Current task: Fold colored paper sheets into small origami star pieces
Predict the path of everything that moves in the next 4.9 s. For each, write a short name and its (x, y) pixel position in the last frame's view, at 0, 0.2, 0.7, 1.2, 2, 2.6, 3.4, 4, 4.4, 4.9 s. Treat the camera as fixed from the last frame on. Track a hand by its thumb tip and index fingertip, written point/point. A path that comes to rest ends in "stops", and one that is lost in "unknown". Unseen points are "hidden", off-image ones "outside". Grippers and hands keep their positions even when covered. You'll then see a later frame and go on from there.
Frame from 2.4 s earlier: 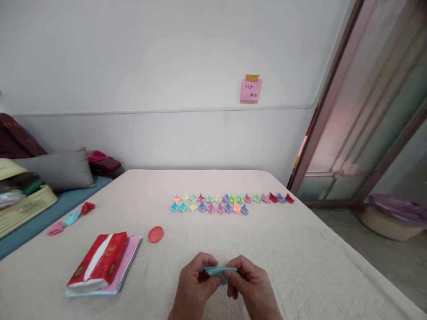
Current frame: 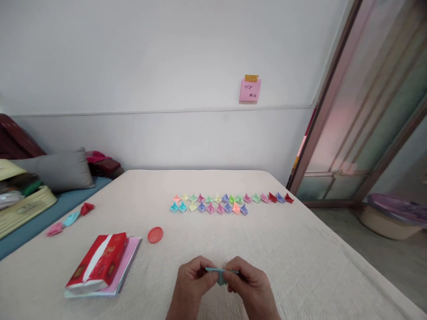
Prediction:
light blue origami paper: (221, 274) (221, 274) (220, 277) (220, 276) (215, 266) (217, 272) (221, 278) (225, 279) (222, 278) (220, 277)
left hand: (219, 271)/(218, 276) (219, 272)/(219, 278) (218, 270)/(217, 280) (214, 264)/(213, 278) (219, 267)/(219, 277) (217, 272)/(222, 278) (220, 269)/(224, 267) (218, 267)/(219, 275) (223, 278)/(223, 280) (222, 276)/(218, 280)
right hand: (223, 272)/(225, 283) (221, 272)/(225, 282) (222, 271)/(227, 282) (225, 265)/(228, 278) (228, 269)/(227, 267) (226, 278)/(227, 276) (225, 274)/(225, 281) (230, 278)/(233, 282) (225, 274)/(229, 281) (224, 282)/(227, 281)

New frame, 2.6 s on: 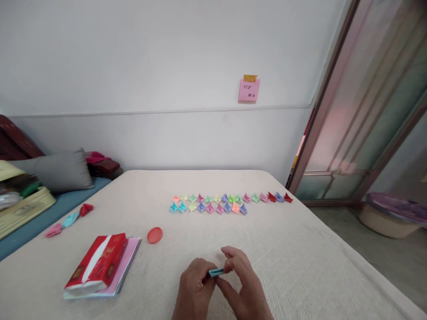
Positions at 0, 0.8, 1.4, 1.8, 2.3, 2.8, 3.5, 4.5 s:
light blue origami paper: (216, 272) (220, 277) (223, 279) (220, 278) (219, 277) (217, 272) (215, 270) (217, 273)
left hand: (216, 272)/(221, 278) (219, 269)/(223, 267) (217, 267)/(218, 275) (221, 277)/(221, 280) (221, 276)/(217, 279) (219, 276)/(213, 276) (219, 275)/(214, 275) (218, 274)/(219, 274)
right hand: (225, 278)/(226, 276) (224, 274)/(224, 281) (229, 278)/(231, 282) (224, 274)/(227, 281) (223, 282)/(225, 281) (218, 278)/(217, 282) (217, 273)/(215, 275) (219, 274)/(220, 275)

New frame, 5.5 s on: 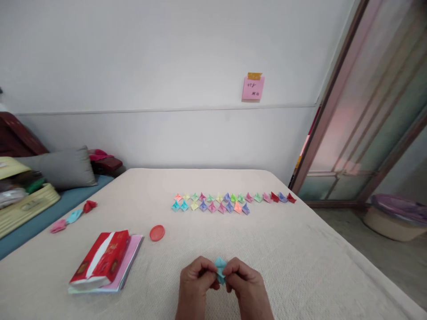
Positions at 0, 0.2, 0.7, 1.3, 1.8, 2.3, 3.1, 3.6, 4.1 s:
left hand: (215, 271)/(217, 274) (219, 270)/(218, 271) (218, 266)/(215, 265) (219, 266)/(214, 259) (219, 271)/(213, 260) (215, 265)/(209, 258) (220, 262)/(216, 271) (220, 265)/(221, 271) (221, 265)/(221, 272)
right hand: (225, 275)/(226, 279) (226, 274)/(224, 278) (223, 267)/(222, 270) (221, 272)/(226, 279) (220, 273)/(225, 282) (224, 269)/(229, 282) (231, 257)/(231, 268) (222, 273)/(226, 283) (221, 269)/(218, 268)

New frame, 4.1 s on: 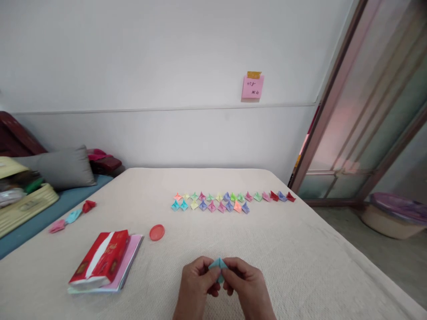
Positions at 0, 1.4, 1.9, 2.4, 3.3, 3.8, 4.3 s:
left hand: (222, 264)/(222, 271) (213, 268)/(217, 271) (218, 269)/(214, 255) (218, 270)/(218, 262) (216, 269)/(214, 276) (216, 263)/(214, 269) (219, 267)/(215, 287)
right hand: (221, 268)/(218, 266) (227, 279)/(221, 281) (223, 278)/(222, 269) (225, 269)/(220, 278) (219, 272)/(217, 285) (221, 271)/(226, 289) (223, 270)/(228, 290)

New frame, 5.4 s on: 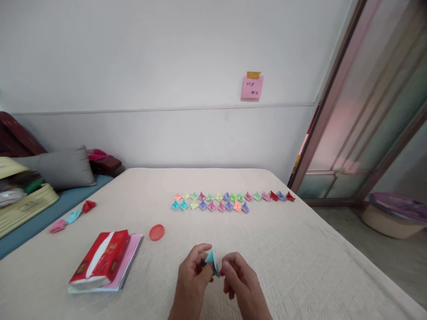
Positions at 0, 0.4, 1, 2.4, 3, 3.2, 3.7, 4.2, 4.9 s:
left hand: (214, 259)/(214, 249) (221, 270)/(220, 252) (214, 262)/(218, 264) (212, 269)/(220, 271) (211, 265)/(215, 269) (206, 262)/(209, 267) (203, 257)/(203, 253) (204, 255)/(204, 252) (205, 266)/(207, 253)
right hand: (223, 260)/(223, 271) (226, 264)/(227, 260) (226, 264)/(226, 263) (229, 266)/(223, 271) (229, 267)/(223, 273) (229, 266)/(223, 273) (231, 257)/(227, 265) (226, 259)/(225, 266) (224, 275)/(222, 263)

